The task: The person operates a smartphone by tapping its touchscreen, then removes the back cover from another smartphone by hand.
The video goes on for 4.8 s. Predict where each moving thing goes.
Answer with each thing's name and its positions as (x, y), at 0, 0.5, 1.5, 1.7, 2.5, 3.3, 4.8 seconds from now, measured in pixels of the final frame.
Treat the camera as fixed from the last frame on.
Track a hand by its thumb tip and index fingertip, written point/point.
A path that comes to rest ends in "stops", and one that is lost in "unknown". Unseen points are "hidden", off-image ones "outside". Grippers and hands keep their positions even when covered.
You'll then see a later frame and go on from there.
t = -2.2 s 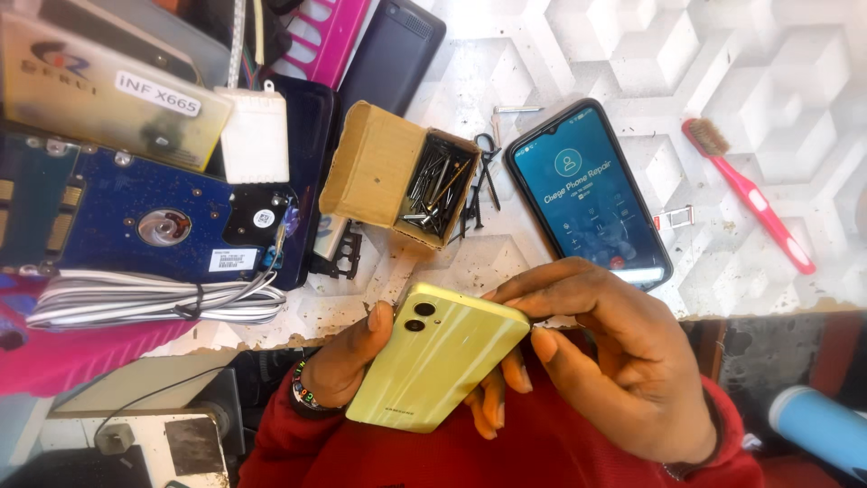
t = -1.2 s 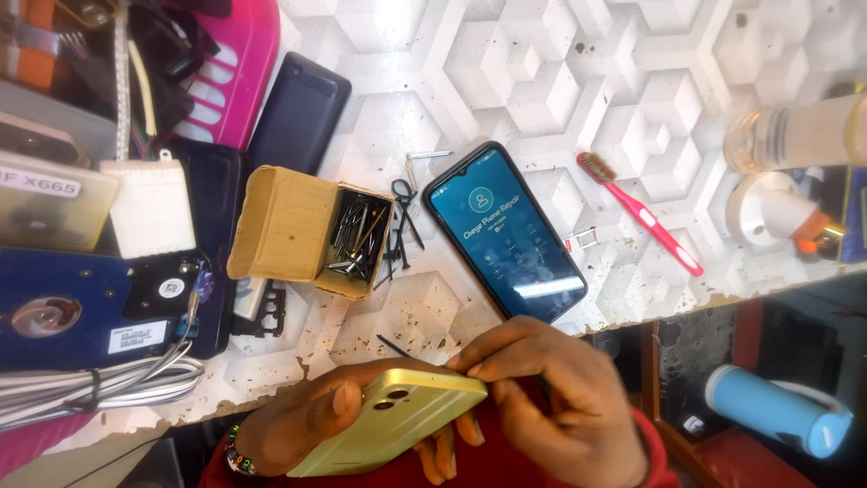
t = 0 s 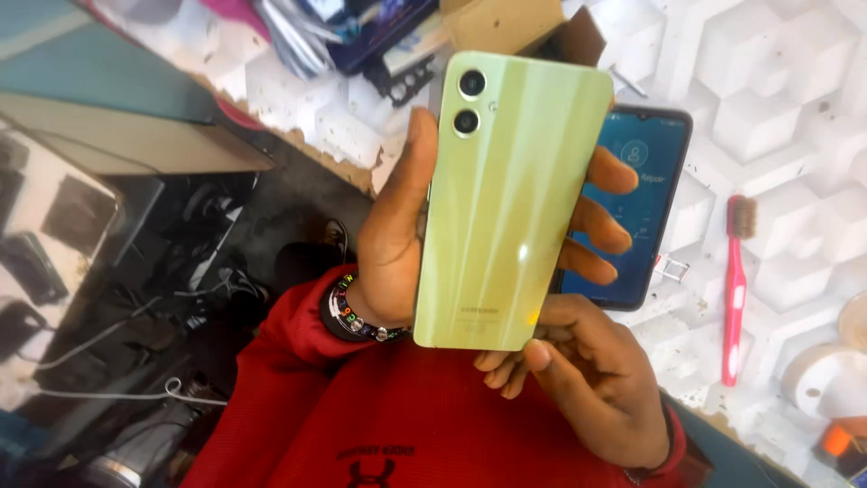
light green Samsung smartphone: (508, 203) (473, 229) (410, 205) (412, 200) (411, 199) (430, 204) (409, 191)
left hand: (401, 111)/(568, 132) (368, 162)/(527, 164) (238, 219)/(438, 119) (247, 191)/(428, 95) (228, 233)/(432, 118) (260, 241)/(431, 101) (243, 239)/(423, 90)
right hand: (536, 341)/(509, 321) (522, 366)/(490, 345) (458, 366)/(456, 296) (458, 369)/(455, 304) (466, 365)/(466, 285) (481, 366)/(491, 257) (488, 351)/(501, 240)

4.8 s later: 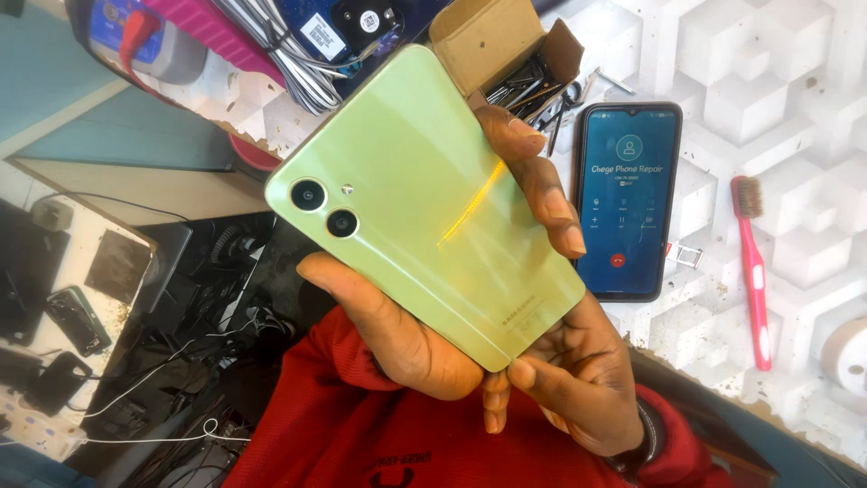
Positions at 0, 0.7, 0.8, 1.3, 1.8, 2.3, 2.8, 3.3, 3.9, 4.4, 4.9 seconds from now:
light green Samsung smartphone: (433, 217) (413, 207) (399, 215) (353, 274) (325, 254) (345, 219) (439, 207) (446, 216) (462, 212) (469, 215) (418, 215)
left hand: (295, 274)/(439, 128) (293, 272)/(404, 125) (274, 288)/(381, 131) (256, 403)/(306, 190) (207, 364)/(288, 176) (226, 285)/(313, 148) (354, 237)/(438, 140) (360, 246)/(456, 146) (379, 250)/(466, 146) (393, 233)/(473, 148) (272, 230)/(427, 119)
right hand: (523, 361)/(521, 254) (518, 346)/(519, 268) (513, 344)/(512, 275) (508, 334)/(492, 261) (482, 353)/(489, 241) (480, 349)/(498, 334) (473, 353)/(489, 342) (477, 359)/(484, 361) (474, 363)/(487, 355) (488, 386)/(503, 364) (498, 390)/(475, 356)

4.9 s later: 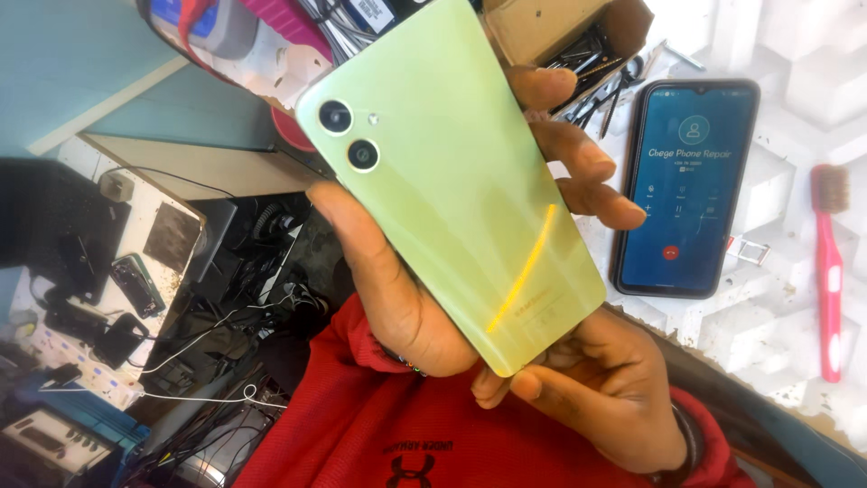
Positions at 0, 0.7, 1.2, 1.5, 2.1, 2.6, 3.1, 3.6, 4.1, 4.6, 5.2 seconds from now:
light green Samsung smartphone: (454, 190) (438, 189) (433, 186) (399, 197) (353, 292) (378, 208) (411, 175) (452, 161) (475, 153) (448, 148) (445, 154)
left hand: (306, 198)/(469, 85) (288, 224)/(475, 90) (284, 237)/(442, 60) (267, 290)/(388, 72) (345, 325)/(363, 136) (452, 274)/(321, 122) (488, 225)/(428, 116) (495, 207)/(467, 108) (508, 201)/(480, 109) (476, 187)/(481, 108) (490, 253)/(411, 71)
right hand: (528, 378)/(505, 341) (526, 376)/(501, 343) (530, 362)/(504, 329) (530, 345)/(514, 319) (544, 340)/(570, 322) (536, 341)/(548, 311) (532, 342)/(536, 314) (524, 321)/(531, 319) (513, 342)/(525, 332) (522, 313)/(535, 316) (520, 324)/(539, 313)

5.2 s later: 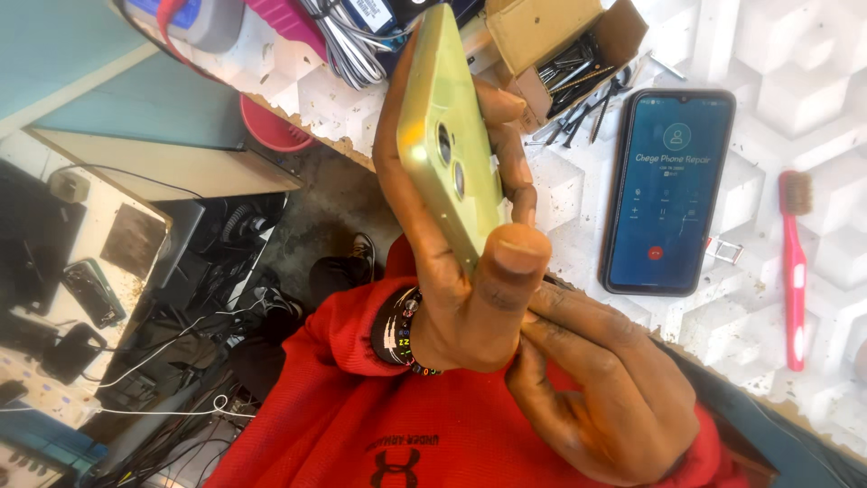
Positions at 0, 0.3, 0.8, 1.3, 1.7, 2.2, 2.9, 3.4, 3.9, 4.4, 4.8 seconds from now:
light green Samsung smartphone: (454, 156) (442, 179) (447, 239) (462, 289) (486, 308) (504, 317) (550, 266) (573, 261) (587, 262) (592, 260) (615, 295)
left hand: (517, 252)/(421, 73) (523, 278)/(424, 93) (471, 264)/(488, 168) (467, 413)/(399, 165) (456, 313)/(440, 184) (429, 215)/(510, 254) (550, 365)/(514, 185) (566, 355)/(542, 183) (569, 350)/(550, 185) (566, 346)/(552, 186) (559, 362)/(589, 214)
right hand: (519, 324)/(541, 312) (519, 328)/(539, 315) (522, 331)/(552, 319) (525, 339)/(550, 333) (530, 345)/(566, 338) (564, 357)/(597, 344) (572, 346)/(605, 322) (602, 329)/(639, 306) (626, 320)/(679, 299) (648, 313)/(689, 292) (698, 302)/(710, 278)

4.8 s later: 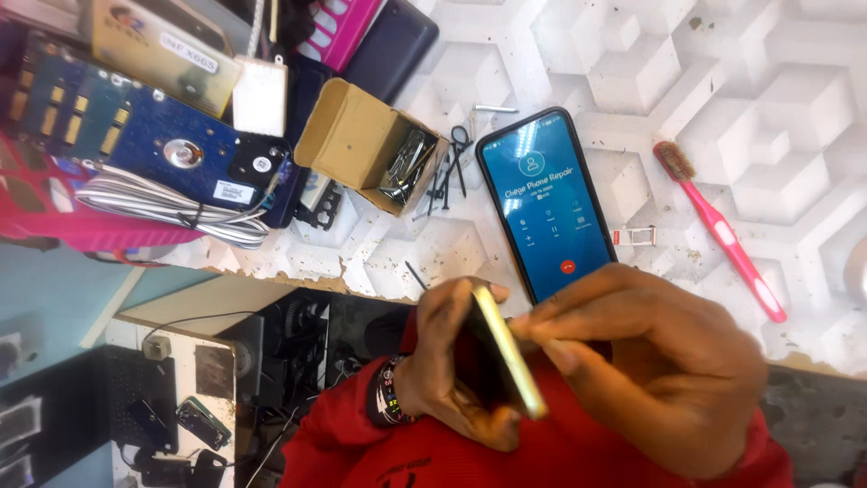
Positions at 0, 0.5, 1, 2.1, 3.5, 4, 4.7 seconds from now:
light green Samsung smartphone: (505, 352) (428, 320) (378, 304) (359, 372) (350, 351) (359, 347) (346, 347)
left hand: (516, 406)/(454, 289) (438, 386)/(427, 241) (391, 366)/(361, 217) (423, 425)/(316, 303) (366, 414)/(342, 275) (348, 407)/(366, 290) (306, 419)/(395, 274)
right hand: (563, 346)/(557, 325) (506, 398)/(508, 373) (474, 433)/(478, 408) (490, 395)/(484, 379) (451, 411)/(455, 406) (468, 408)/(461, 391) (448, 426)/(448, 414)

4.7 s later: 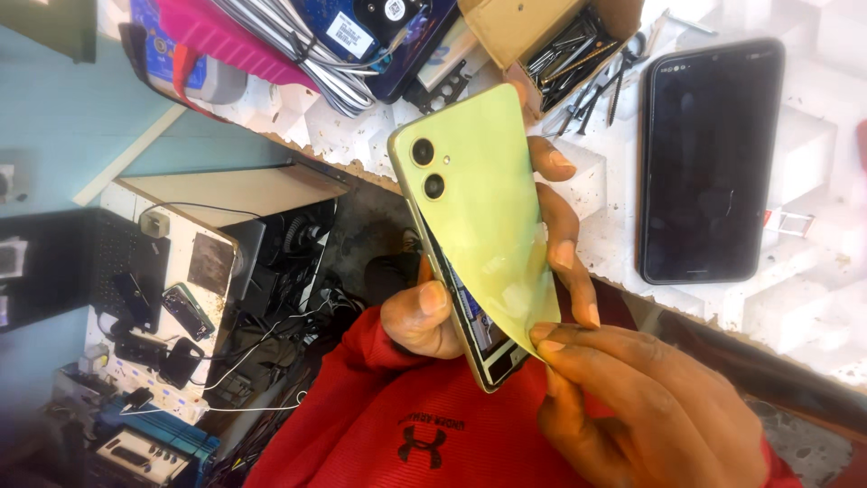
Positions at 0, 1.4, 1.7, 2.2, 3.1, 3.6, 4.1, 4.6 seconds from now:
light green Samsung smartphone: (471, 237) (478, 228) (471, 249) (478, 256) (503, 254) (509, 251) (481, 257) (500, 283)
light green phone back cover: (488, 224) (496, 212) (495, 253) (501, 248) (538, 250) (528, 253) (510, 298) (531, 321)
left hand: (441, 293)/(551, 172) (434, 283)/(523, 143) (424, 296)/(517, 139) (516, 325)/(542, 168) (503, 272)/(551, 181) (496, 267)/(540, 172) (495, 279)/(537, 193) (507, 296)/(569, 191)
right hand: (548, 359)/(573, 342) (559, 337)/(572, 321) (518, 315)/(527, 273) (554, 295)/(554, 252) (583, 293)/(575, 250) (547, 299)/(568, 253) (545, 372)/(532, 325) (579, 323)/(583, 274)

